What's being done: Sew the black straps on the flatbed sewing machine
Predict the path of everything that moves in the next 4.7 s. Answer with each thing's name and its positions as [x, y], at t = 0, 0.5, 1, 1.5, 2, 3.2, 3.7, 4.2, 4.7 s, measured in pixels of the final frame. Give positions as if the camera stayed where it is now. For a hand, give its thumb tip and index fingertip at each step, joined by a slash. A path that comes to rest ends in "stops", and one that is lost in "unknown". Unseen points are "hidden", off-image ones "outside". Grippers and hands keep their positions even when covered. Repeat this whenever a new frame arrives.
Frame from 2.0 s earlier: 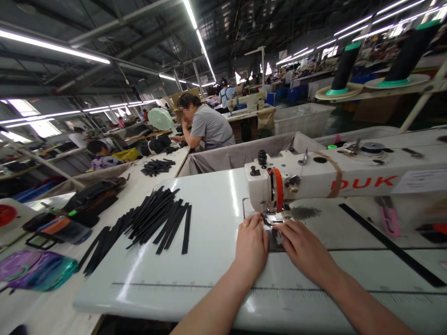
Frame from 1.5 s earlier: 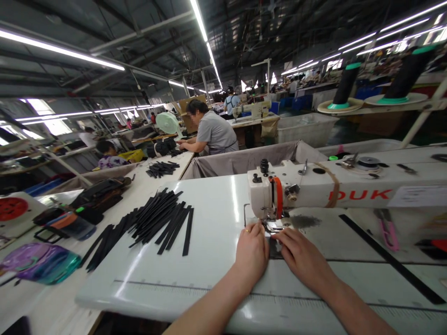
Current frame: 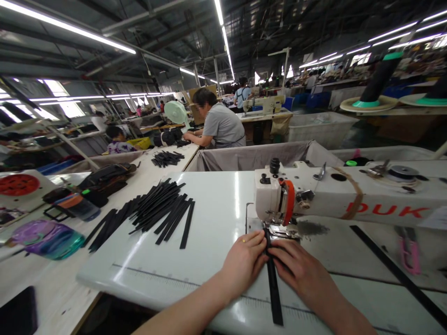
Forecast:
short black fabric strap: [273, 277] [273, 276] [273, 277] [271, 253] [268, 234] [266, 233] [209, 215] [194, 225] [194, 225]
black fabric strap: [400, 275] [400, 275] [400, 275] [400, 275] [400, 275] [400, 275] [309, 262] [271, 260] [271, 261]
left hand: [267, 258]/[273, 245] [267, 256]/[272, 245] [267, 253]/[273, 246] [265, 246]/[271, 241] [266, 247]/[272, 246] [268, 241]/[268, 235] [250, 237]/[248, 223] [255, 233]/[255, 220] [265, 239]/[268, 243]
right hand: [277, 259]/[268, 253] [277, 257]/[268, 251] [275, 256]/[267, 252] [285, 260]/[274, 263] [287, 256]/[269, 249] [336, 256]/[323, 244] [321, 280]/[317, 276] [284, 264]/[263, 254] [281, 259]/[265, 248]

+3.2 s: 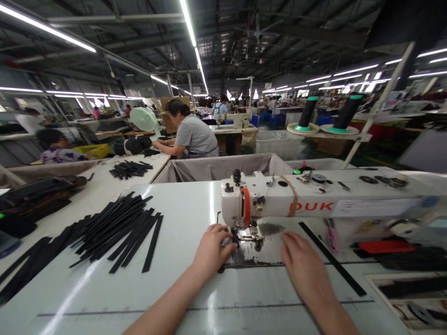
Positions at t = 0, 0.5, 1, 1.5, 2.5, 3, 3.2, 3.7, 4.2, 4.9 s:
short black fabric strap: [235, 238] [179, 228] [161, 241] stops
black fabric strap: [331, 258] [268, 257] [237, 262] [237, 263] [235, 248] [234, 235] [234, 234] [234, 232] [233, 233] [227, 275]
left hand: [236, 245]/[236, 239] [218, 243]/[217, 230] [224, 239]/[224, 226] [233, 243]/[236, 247] [232, 242]/[237, 246] [233, 242]/[238, 246] [233, 242]/[238, 247] [233, 240]/[237, 245] [229, 233]/[234, 235] [230, 253]/[234, 254]
right hand: [287, 247]/[278, 239] [277, 271]/[274, 269] [249, 264]/[231, 258] [246, 260]/[232, 252] [249, 263]/[240, 269] [248, 249]/[236, 245] [247, 247]/[235, 240] [248, 249]/[235, 242] [248, 249]/[236, 241] [240, 256]/[234, 252]

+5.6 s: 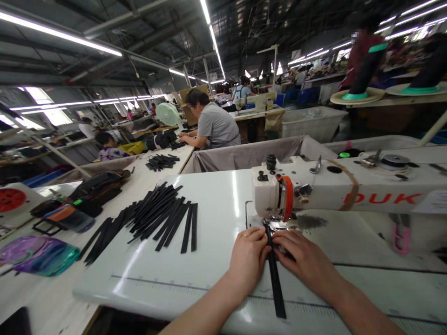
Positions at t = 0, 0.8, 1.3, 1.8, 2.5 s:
black fabric strap: [274, 272] [276, 262] [271, 242] [267, 229] [269, 227]
right hand: [278, 248]/[272, 244] [283, 246]/[275, 246] [286, 251]/[277, 259] [285, 245]/[271, 241] [286, 246]/[271, 240]

